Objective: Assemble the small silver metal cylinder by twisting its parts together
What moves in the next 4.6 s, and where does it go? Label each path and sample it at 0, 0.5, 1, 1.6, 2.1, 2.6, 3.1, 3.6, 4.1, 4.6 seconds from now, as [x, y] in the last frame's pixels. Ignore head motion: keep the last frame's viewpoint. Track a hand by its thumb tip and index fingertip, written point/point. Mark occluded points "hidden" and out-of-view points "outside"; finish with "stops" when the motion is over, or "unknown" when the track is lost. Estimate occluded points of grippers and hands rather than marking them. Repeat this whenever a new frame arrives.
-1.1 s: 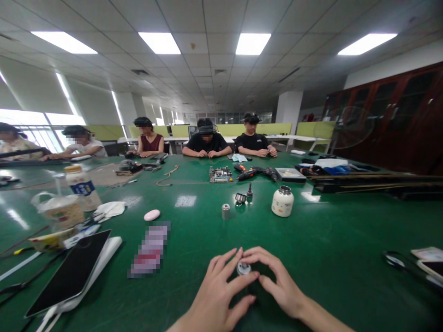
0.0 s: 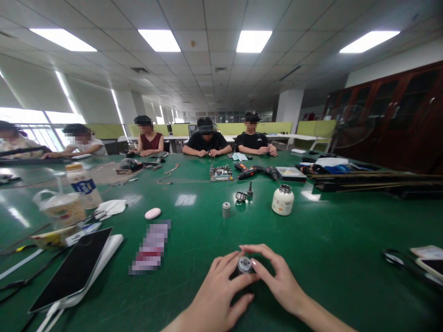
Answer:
left hand: [248, 297]/[261, 277] [247, 297]/[261, 281] [248, 300]/[262, 276] [241, 280]/[240, 268] [250, 265]/[254, 262] [234, 251]/[237, 246] [249, 263]/[254, 259] [250, 274]/[254, 252] [254, 284]/[254, 267] [255, 286]/[255, 265]
right hand: [252, 261]/[244, 253] [258, 244]/[255, 237] [245, 260]/[245, 259] [245, 280]/[244, 261] [243, 283]/[239, 268] [242, 282]/[248, 270] [245, 282]/[246, 270] [250, 281]/[248, 248] [251, 267]/[245, 244] [253, 250]/[247, 252]

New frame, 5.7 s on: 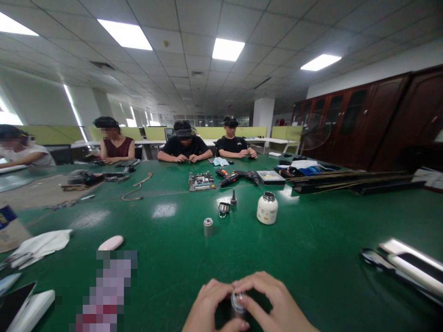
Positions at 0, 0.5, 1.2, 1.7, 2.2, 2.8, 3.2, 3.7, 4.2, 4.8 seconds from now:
left hand: [249, 330]/[241, 297] [239, 298]/[241, 290] [241, 301]/[252, 294] [219, 274]/[225, 266] [231, 281]/[232, 279] [237, 298]/[246, 295] [242, 319]/[239, 281] [244, 320]/[237, 304] [248, 323]/[238, 303] [247, 323]/[234, 303]
right hand: [240, 298]/[234, 297] [238, 301]/[239, 296] [236, 323]/[239, 305] [231, 329]/[229, 297] [231, 329]/[229, 301] [235, 323]/[231, 309] [248, 308]/[232, 283] [237, 292]/[234, 293] [247, 274]/[243, 269] [238, 295]/[230, 290]

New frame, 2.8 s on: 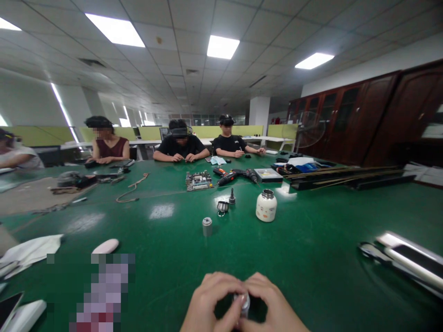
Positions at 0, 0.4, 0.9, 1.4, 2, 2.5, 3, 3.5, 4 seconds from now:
left hand: [239, 298]/[249, 296] [245, 320]/[241, 281] [247, 321]/[239, 304] [251, 324]/[240, 304] [250, 324]/[236, 303] [241, 301]/[237, 279] [223, 268]/[226, 265] [244, 292]/[248, 291] [243, 298]/[251, 298]
right hand: [238, 324]/[234, 310] [251, 309]/[234, 284] [239, 293]/[237, 294] [249, 273]/[244, 269] [240, 296]/[232, 291] [244, 325]/[239, 281] [242, 323]/[245, 299] stops

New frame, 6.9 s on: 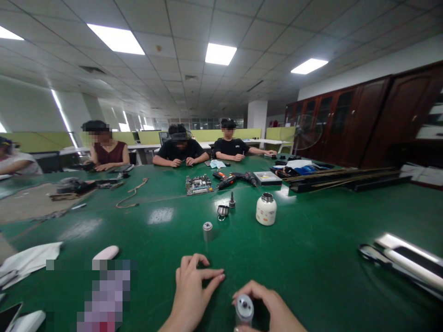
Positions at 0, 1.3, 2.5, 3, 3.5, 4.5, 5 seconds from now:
left hand: [221, 275]/[224, 271] [246, 328]/[238, 274] [249, 331]/[247, 300] outside/[245, 294] [236, 282]/[238, 279] [245, 316]/[244, 278] outside/[246, 305]
right hand: outside/[234, 304] [253, 316]/[238, 276] [249, 277]/[249, 276] [243, 301]/[248, 291] [243, 330]/[243, 306] [253, 325]/[242, 292] [250, 298]/[247, 286]

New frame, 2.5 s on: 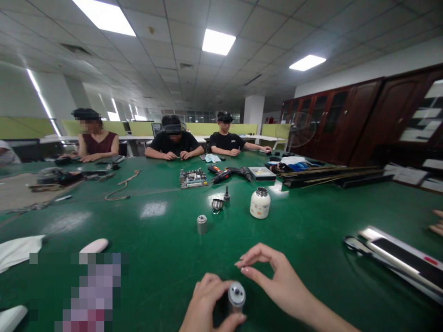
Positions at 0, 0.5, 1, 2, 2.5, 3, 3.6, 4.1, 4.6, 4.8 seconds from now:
left hand: [240, 317]/[240, 288] [241, 321]/[238, 282] [229, 271]/[232, 269] [237, 303]/[237, 268] [242, 319]/[238, 293] [246, 319]/[238, 292] [246, 321]/[238, 287] [240, 296]/[240, 284] [215, 264]/[219, 260] [233, 282]/[237, 275]
right hand: [242, 267]/[243, 266] [237, 290]/[241, 280] [235, 315]/[235, 294] [245, 311]/[236, 281] [243, 286]/[240, 275] [250, 254]/[256, 255] [238, 289]/[249, 290] [233, 322]/[235, 291] [233, 320]/[234, 294] [232, 322]/[236, 295]

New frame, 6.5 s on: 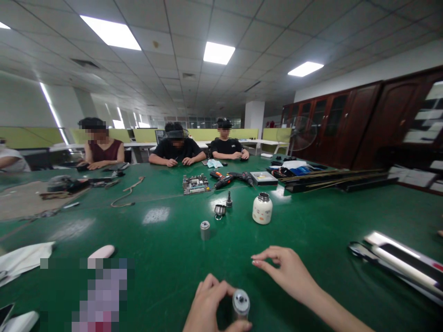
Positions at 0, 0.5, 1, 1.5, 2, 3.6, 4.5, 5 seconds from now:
left hand: [247, 326]/[238, 304] outside/[239, 304] [247, 314]/[242, 285] [220, 274]/[223, 270] [240, 302]/[250, 297] [249, 329]/[241, 295] [245, 326]/[244, 299] [240, 305]/[240, 289]
right hand: [254, 262]/[252, 262] [239, 300]/[237, 299] outside/[237, 302] [234, 330]/[239, 310] [236, 330]/[235, 309] [237, 291]/[234, 289] [239, 297]/[239, 302] outside/[241, 303]

